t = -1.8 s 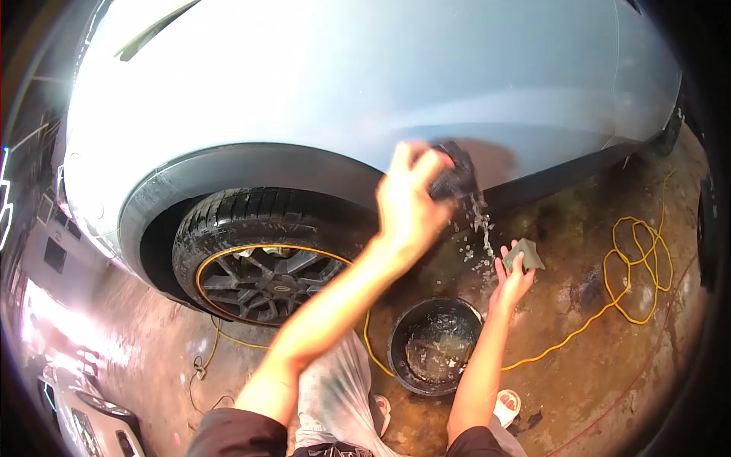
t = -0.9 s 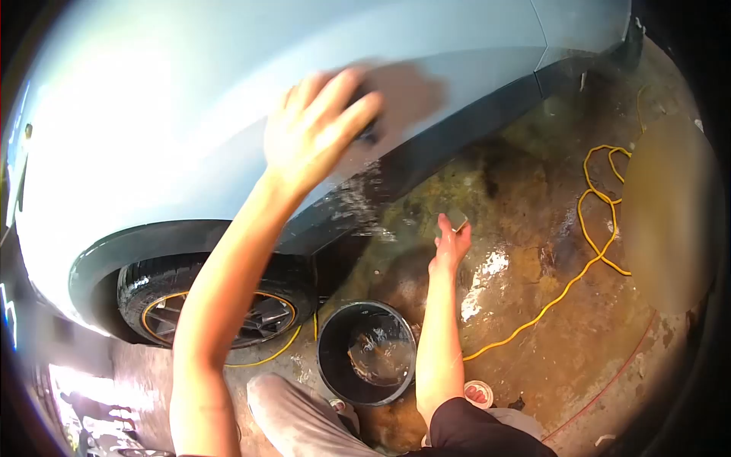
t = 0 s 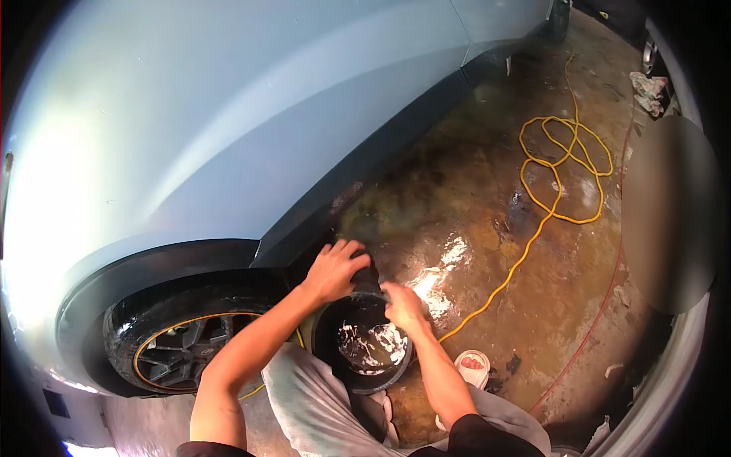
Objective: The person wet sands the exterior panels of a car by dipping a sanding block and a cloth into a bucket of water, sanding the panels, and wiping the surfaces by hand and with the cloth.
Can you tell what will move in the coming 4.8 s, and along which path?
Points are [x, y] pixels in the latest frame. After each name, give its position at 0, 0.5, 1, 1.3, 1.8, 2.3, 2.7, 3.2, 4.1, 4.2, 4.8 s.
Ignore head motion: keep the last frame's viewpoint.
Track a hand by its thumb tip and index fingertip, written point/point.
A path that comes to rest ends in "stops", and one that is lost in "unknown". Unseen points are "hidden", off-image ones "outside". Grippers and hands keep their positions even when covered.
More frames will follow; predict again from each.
dark wet cloth: [364, 272] [406, 273] [459, 213] [412, 197] [364, 78] [378, 216] hidden hidden hidden hidden hidden
grey-green sanding block: [386, 296] [468, 243] [446, 202] [431, 178] [457, 154] [392, 261] [417, 223] [382, 83] [265, 154] [406, 71] [437, 63]
black water bucket: [362, 343] [419, 273] stops
left hand: [350, 280]/[365, 265] [408, 302]/[416, 279] [432, 251]/[435, 178] [414, 201]/[401, 173] [409, 93]/[428, 82] [368, 229]/[381, 215] [325, 165]/[346, 135] [119, 100]/[110, 52] [107, 104]/[108, 59] [107, 103]/[107, 59] [113, 94]/[117, 47]
right hand: [388, 306]/[380, 288] [465, 247]/[466, 231] [474, 217]/[458, 206] [446, 181]/[432, 169] [478, 153]/[466, 145] [393, 244]/[393, 248] [432, 208]/[424, 209] [357, 89]/[393, 79] [270, 152]/[303, 117] [377, 77]/[404, 69] [413, 66]/[437, 67]

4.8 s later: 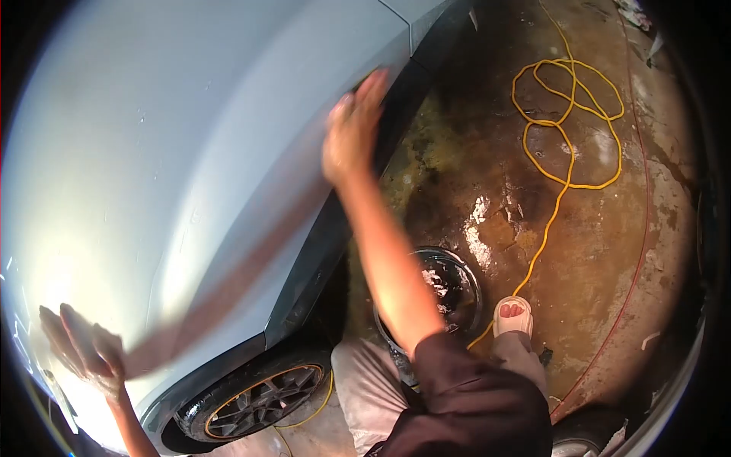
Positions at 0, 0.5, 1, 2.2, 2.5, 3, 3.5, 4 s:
grey-green sanding block: [365, 85] [306, 144] [244, 246] [343, 130] [284, 220] [303, 144] [279, 176] [278, 180]
right hand: [333, 108]/[370, 85] [271, 184]/[308, 143] [223, 286]/[236, 242] [311, 155]/[347, 127] [269, 239]/[302, 197] [284, 173]/[315, 135] [255, 219]/[281, 169] [253, 221]/[273, 175]

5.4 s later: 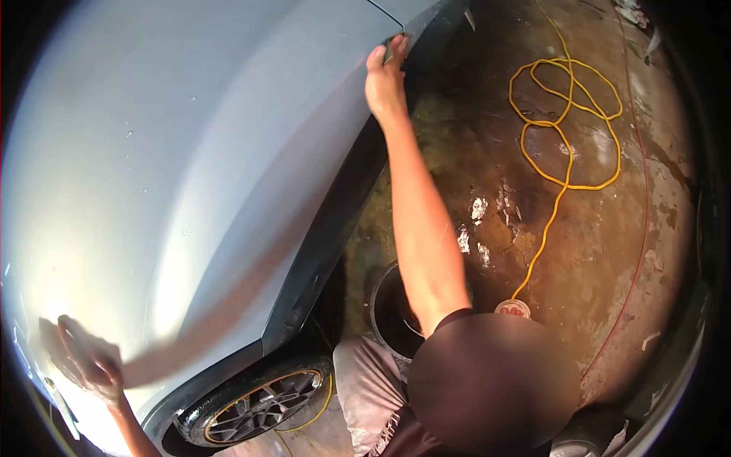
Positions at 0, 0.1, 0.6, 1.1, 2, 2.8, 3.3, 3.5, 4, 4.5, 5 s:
grey-green sanding block: [392, 48] [295, 156] [233, 272] [240, 330] [214, 322] [339, 122] [294, 173] [381, 66] [335, 123] [283, 182] [296, 183]
right hand: [358, 63]/[389, 48] [268, 193]/[306, 149] [213, 307]/[221, 265] [235, 329]/[251, 294] [215, 335]/[213, 297] [320, 133]/[357, 106] [266, 211]/[296, 162] [364, 63]/[391, 51] [314, 127]/[353, 101] [250, 207]/[284, 158] [272, 200]/[311, 164]

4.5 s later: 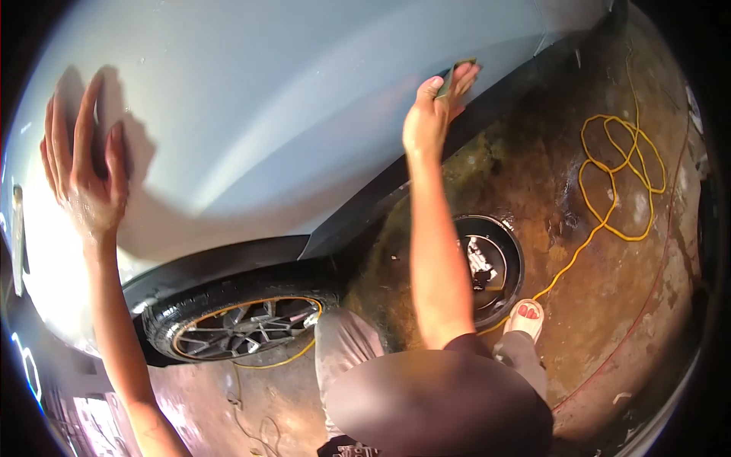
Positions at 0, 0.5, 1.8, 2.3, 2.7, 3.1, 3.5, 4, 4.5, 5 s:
grey-green sanding block: [453, 78] [454, 88] [538, 41] [467, 76] [460, 74] [203, 237] [206, 224] [372, 130] [430, 108] [453, 75]
left hand: [105, 120]/[99, 77] [106, 122]/[98, 81] [109, 117]/[103, 67] [111, 109]/[105, 60] [113, 115]/[104, 72] [117, 122]/[88, 83] [113, 121]/[89, 82] [114, 123]/[89, 80] [109, 122]/[102, 78] [111, 124]/[102, 81]
right hand: [417, 79]/[457, 63] [436, 86]/[465, 82] [510, 39]/[529, 41] [441, 84]/[477, 73] [446, 70]/[472, 63] [252, 250]/[211, 233] [238, 249]/[201, 235] [359, 168]/[345, 136] [399, 114]/[435, 94] [420, 76]/[460, 63]

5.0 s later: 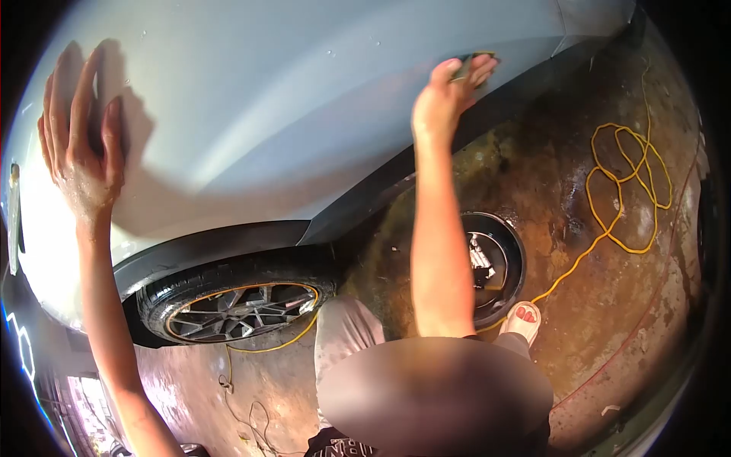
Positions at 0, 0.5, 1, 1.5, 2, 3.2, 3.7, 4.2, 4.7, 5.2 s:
grey-green sanding block: [471, 66] [402, 128] [530, 105] [406, 130] [502, 149] [588, 108] [332, 134] [433, 94] [542, 51] [518, 55]
left hand: [107, 98]/[100, 54] [98, 96]/[98, 48] [96, 101]/[94, 59] [100, 107]/[98, 66] [96, 114]/[95, 82] [92, 114]/[94, 85] [106, 97]/[98, 52] [107, 97]/[100, 50] [109, 90]/[101, 38] [107, 91]/[100, 42]
right hand: [437, 63]/[478, 54] [362, 147]/[406, 121] [522, 109]/[526, 93] [352, 158]/[395, 137] [471, 154]/[477, 135] [528, 100]/[547, 96] [305, 176]/[323, 134] [390, 111]/[433, 87] [523, 42]/[537, 50] [484, 50]/[510, 54]

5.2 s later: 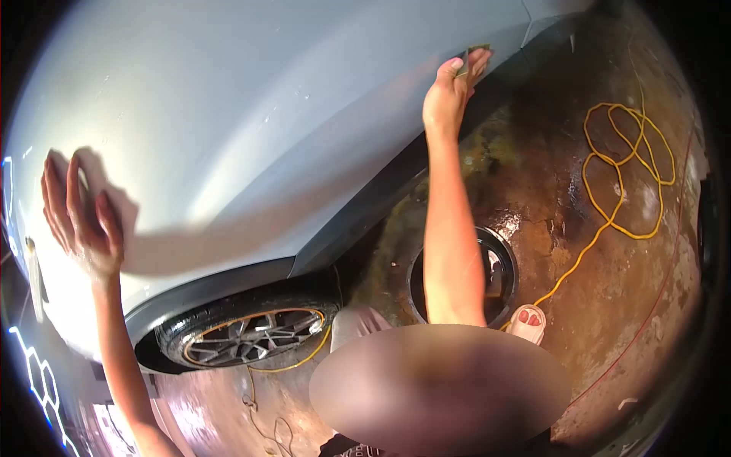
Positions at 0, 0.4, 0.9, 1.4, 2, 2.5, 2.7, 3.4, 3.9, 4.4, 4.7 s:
grey-green sanding block: [471, 61] [422, 77] [513, 42] [448, 62] [286, 220] [283, 217] [388, 141] [289, 234] [395, 122] [340, 139] [423, 94]
left hand: [93, 189]/[73, 155] [91, 194]/[73, 161] [96, 188]/[70, 153] [90, 190]/[71, 151] [90, 189]/[72, 156] [94, 200]/[78, 174] [122, 295]/[108, 280] [379, 341]/[383, 320] [388, 337]/[389, 320] [341, 354]/[336, 346] [343, 345]/[342, 341]
right hand: [428, 65]/[465, 59] [377, 105]/[424, 75] [473, 54]/[493, 51] [408, 79]/[454, 63] [269, 235]/[295, 194] [258, 245]/[282, 203] [349, 156]/[392, 124] [297, 251]/[256, 238] [359, 137]/[402, 99] [306, 175]/[346, 134] [384, 104]/[430, 80]

